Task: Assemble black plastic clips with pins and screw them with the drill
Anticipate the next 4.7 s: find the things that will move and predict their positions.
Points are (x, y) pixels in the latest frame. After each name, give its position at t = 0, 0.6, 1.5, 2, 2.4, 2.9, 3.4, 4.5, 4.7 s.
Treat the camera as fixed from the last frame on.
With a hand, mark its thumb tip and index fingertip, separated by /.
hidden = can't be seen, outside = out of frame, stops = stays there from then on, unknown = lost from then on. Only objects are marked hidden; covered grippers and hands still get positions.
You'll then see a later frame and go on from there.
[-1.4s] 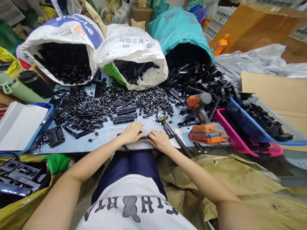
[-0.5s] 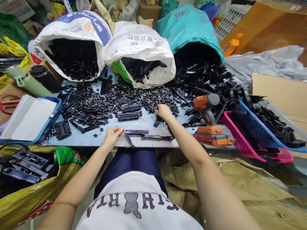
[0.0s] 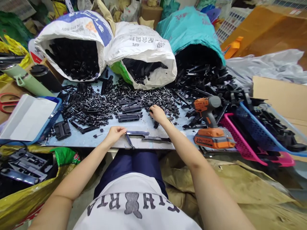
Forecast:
black plastic clip: (137, 134) (138, 134) (142, 133) (149, 168) (132, 127) (124, 121) stops
black plastic clip: hidden hidden hidden hidden hidden hidden (153, 72) (141, 135) (140, 129)
left hand: (129, 130)/(127, 131) (128, 132)/(127, 128) (142, 144)/(141, 137) (140, 162)/(147, 156) (131, 131)/(134, 124) (104, 91)/(101, 89) (89, 88)/(88, 89) (134, 132)/(135, 126) (136, 134)/(138, 127)
right hand: (151, 111)/(149, 110) (149, 131)/(148, 131) (149, 141)/(157, 138) (148, 149)/(138, 141) (145, 90)/(144, 89) (147, 70)/(155, 67) (154, 64)/(148, 69) (141, 129)/(137, 122) (141, 134)/(138, 123)

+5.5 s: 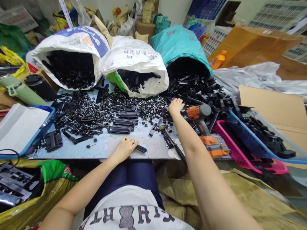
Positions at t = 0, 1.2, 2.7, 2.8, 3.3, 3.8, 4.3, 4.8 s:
black plastic clip: (137, 148) (129, 147) (125, 147) (126, 147) (132, 147) (131, 148) (118, 148) (131, 147)
left hand: (132, 146)/(139, 144) (137, 158)/(134, 142) (113, 141)/(111, 146) (117, 143)/(113, 146) (132, 154)/(130, 144) (133, 156)/(131, 151) (121, 152)/(118, 155) (127, 152)/(126, 147)
right hand: (174, 102)/(174, 100) (139, 153)/(144, 150) (137, 143)/(135, 144) (137, 144)/(134, 146) (137, 154)/(134, 144) (137, 151)/(134, 143) (116, 152)/(111, 144) (137, 155)/(144, 147)

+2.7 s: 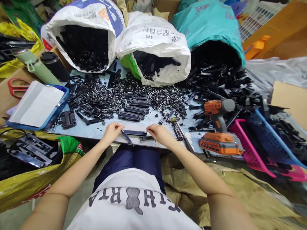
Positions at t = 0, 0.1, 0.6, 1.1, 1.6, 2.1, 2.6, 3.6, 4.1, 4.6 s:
black plastic clip: (134, 134) (135, 133) (142, 135) (140, 135) (128, 134) (140, 134) (154, 175) (129, 118) (125, 118) (125, 118)
left hand: (125, 126)/(122, 131) (128, 129)/(124, 131) (142, 141)/(141, 132) (142, 142)/(141, 138) (130, 138)/(127, 141) (137, 138)/(136, 134) (145, 160)/(147, 152) (130, 107)/(127, 99) (99, 87)/(95, 85) (94, 82)/(89, 80)
right hand: (148, 131)/(145, 132) (147, 132)/(145, 134) (146, 142)/(144, 132) (147, 139)/(144, 131) (127, 137)/(122, 129) (147, 142)/(153, 136) (156, 154)/(143, 148) (139, 83)/(140, 83) (138, 79)/(141, 71) (151, 119)/(155, 118)

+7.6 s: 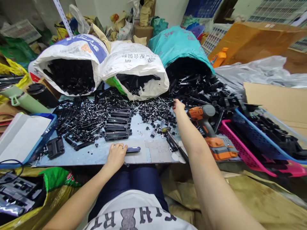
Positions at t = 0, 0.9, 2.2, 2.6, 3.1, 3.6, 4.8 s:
black plastic clip: (130, 150) (132, 154) (132, 155) (132, 150) (132, 150) (132, 151) (137, 151)
left hand: (124, 151)/(127, 147) (134, 152)/(140, 147) (143, 167)/(142, 153) (145, 122)/(148, 122) (116, 143)/(116, 142) (121, 149)/(123, 147) (133, 159)/(136, 150)
right hand: (175, 101)/(174, 101) (150, 163)/(151, 156) (151, 163)/(153, 157) (164, 116)/(163, 115) (160, 118)/(159, 114) (148, 130)/(145, 129) (146, 161)/(141, 152)

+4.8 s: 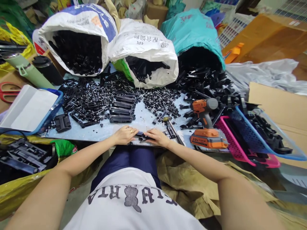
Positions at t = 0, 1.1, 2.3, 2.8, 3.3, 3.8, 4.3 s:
orange and grey cordless drill: (206, 121) hidden hidden (137, 83) (132, 79) (125, 85) (124, 93)
black plastic clip: (139, 134) (114, 125) (109, 125) stops
left hand: (136, 140)/(139, 132) (130, 118)/(125, 108) (138, 111)/(131, 101) unknown

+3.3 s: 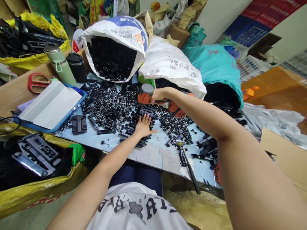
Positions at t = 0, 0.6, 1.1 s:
orange and grey cordless drill: (162, 100) (156, 107) (154, 115)
left hand: (157, 131)/(150, 118) (157, 132)/(150, 120) (153, 142)/(147, 128)
right hand: (150, 106)/(152, 104) (149, 113)/(150, 113) (145, 123)/(146, 121)

